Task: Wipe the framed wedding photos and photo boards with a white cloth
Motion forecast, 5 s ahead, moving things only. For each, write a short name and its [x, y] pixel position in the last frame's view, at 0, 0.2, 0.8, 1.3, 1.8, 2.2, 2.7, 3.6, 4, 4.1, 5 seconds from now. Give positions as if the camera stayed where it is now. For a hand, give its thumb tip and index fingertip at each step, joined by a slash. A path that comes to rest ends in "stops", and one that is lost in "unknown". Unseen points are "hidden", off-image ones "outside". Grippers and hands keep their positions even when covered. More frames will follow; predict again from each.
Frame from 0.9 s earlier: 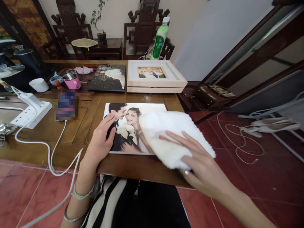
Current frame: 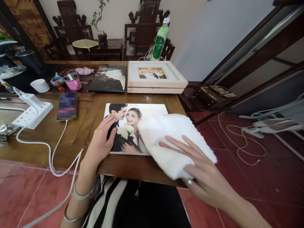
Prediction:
fluffy white cloth: [176, 142] [174, 127] [168, 131] [165, 116] [165, 117] [169, 139] [153, 102] [154, 116] [149, 107] [150, 118] [141, 104]
right hand: [184, 171]/[183, 180] [179, 148]/[177, 154] [171, 157]/[167, 163] [169, 134]/[165, 138] [165, 137]/[160, 139] [179, 163]/[173, 172] [151, 115]/[145, 115] [158, 135]/[145, 134] [146, 126]/[136, 122] [149, 140]/[138, 138] [140, 117]/[128, 112]

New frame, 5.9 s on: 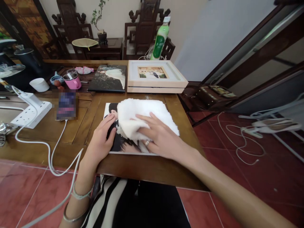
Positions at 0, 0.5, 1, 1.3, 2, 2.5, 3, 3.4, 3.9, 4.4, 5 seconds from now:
fluffy white cloth: [146, 118] [145, 125] [150, 116] [149, 118] [154, 106] [159, 125] [155, 115] [157, 113] [159, 129] [157, 117] [158, 133]
right hand: [148, 139]/[132, 133] [147, 148]/[130, 143] [152, 136]/[137, 131] [147, 138]/[135, 135] [154, 123]/[144, 121] [158, 149]/[149, 150] [157, 135]/[145, 133] [154, 134]/[145, 132] [165, 152]/[155, 156] [159, 138]/[150, 139] [169, 156]/[158, 161]

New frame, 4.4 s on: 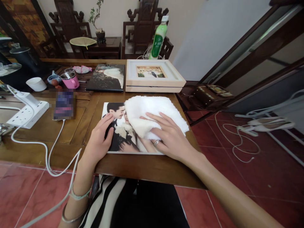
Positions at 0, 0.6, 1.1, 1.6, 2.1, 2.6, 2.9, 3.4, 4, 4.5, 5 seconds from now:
fluffy white cloth: [155, 117] [156, 132] [153, 113] [157, 133] [154, 111] [157, 128] [155, 118] [158, 123] [155, 114] [156, 118] [155, 122]
right hand: [157, 137]/[148, 138] [167, 155]/[156, 160] [147, 134]/[138, 131] [171, 160]/[158, 164] [151, 131]/[143, 130] [164, 153]/[151, 155] [159, 140]/[146, 139] [157, 146]/[150, 149] [159, 134]/[148, 134] [154, 140]/[147, 142] [159, 143]/[148, 144]

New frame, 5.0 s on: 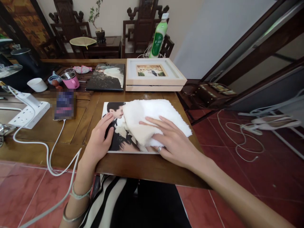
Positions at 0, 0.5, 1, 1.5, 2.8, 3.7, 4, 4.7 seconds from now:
fluffy white cloth: [155, 122] [153, 111] [154, 123] [151, 109] [149, 123] [151, 108] [155, 114] [155, 110]
right hand: [160, 143]/[149, 144] [154, 132]/[142, 129] [153, 144]/[147, 147] [150, 129]/[140, 127] [151, 146]/[140, 145] [153, 126]/[143, 124] [154, 136]/[145, 136] [158, 129]/[150, 129]

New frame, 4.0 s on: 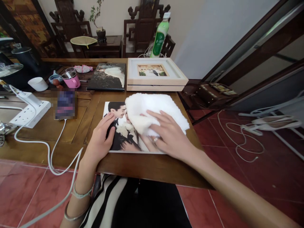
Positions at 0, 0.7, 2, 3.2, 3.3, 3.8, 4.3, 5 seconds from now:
fluffy white cloth: [156, 113] [156, 110] [156, 103] [146, 102] [146, 109] [158, 130] [131, 116] [138, 129]
right hand: [155, 135]/[146, 136] [159, 129]/[151, 129] [155, 117]/[151, 118] [142, 118]/[132, 115] [143, 128]/[132, 124] [165, 153]/[151, 153] [132, 139]/[119, 135] [127, 152]/[122, 155]

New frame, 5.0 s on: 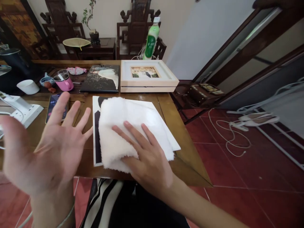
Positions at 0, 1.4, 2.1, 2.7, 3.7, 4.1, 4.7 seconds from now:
fluffy white cloth: [133, 132] [211, 114] [166, 128] [162, 126] [172, 149] [155, 104] [176, 158]
wedding photo board with yellow back stand: [134, 129] [139, 124] [133, 130] stops
right hand: [122, 157]/[117, 160] [194, 136]/[197, 148] [168, 146]/[155, 150] [163, 147]/[148, 147] [187, 172]/[172, 181] [159, 118]/[144, 115] [188, 186]/[172, 196]

